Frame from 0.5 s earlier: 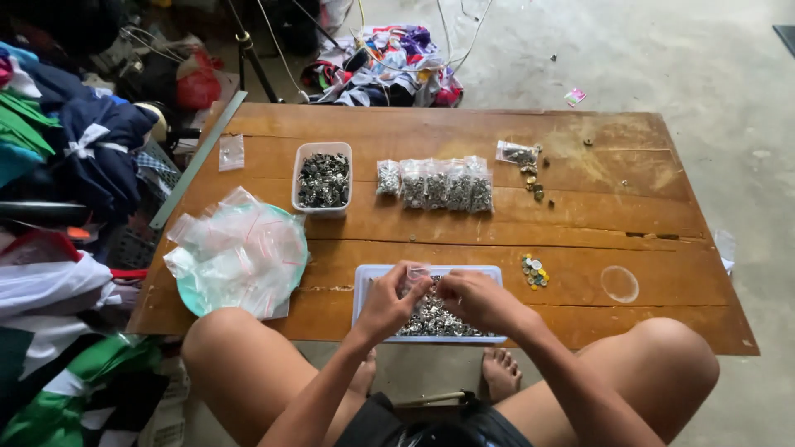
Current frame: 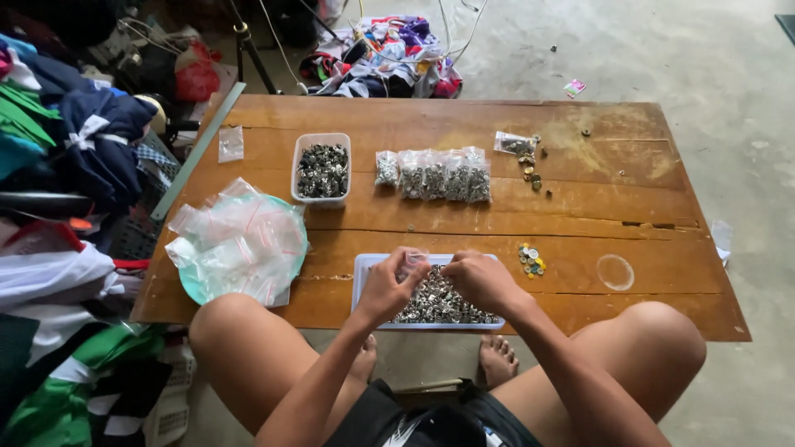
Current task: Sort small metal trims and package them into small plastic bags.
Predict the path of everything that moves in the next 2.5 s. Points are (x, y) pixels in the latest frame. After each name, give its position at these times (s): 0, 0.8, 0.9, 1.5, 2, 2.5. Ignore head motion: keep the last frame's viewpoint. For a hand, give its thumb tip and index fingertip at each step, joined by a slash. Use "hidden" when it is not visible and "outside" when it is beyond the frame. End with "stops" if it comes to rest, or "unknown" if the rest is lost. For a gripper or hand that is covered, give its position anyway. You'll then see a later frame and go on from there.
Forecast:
small clear plastic zip bag: (412, 264) (428, 276) (430, 270) (417, 267) (417, 264) (419, 273)
left hand: (437, 270)/(431, 262) (445, 286)/(438, 275) (448, 287)/(443, 279) (439, 269)/(434, 262) (441, 265)/(430, 256) (438, 269)/(435, 265)
right hand: (450, 286)/(449, 289) (452, 272)/(446, 263) (450, 274)/(444, 267) (457, 276)/(451, 273) (430, 293)/(429, 281) (456, 284)/(447, 281)

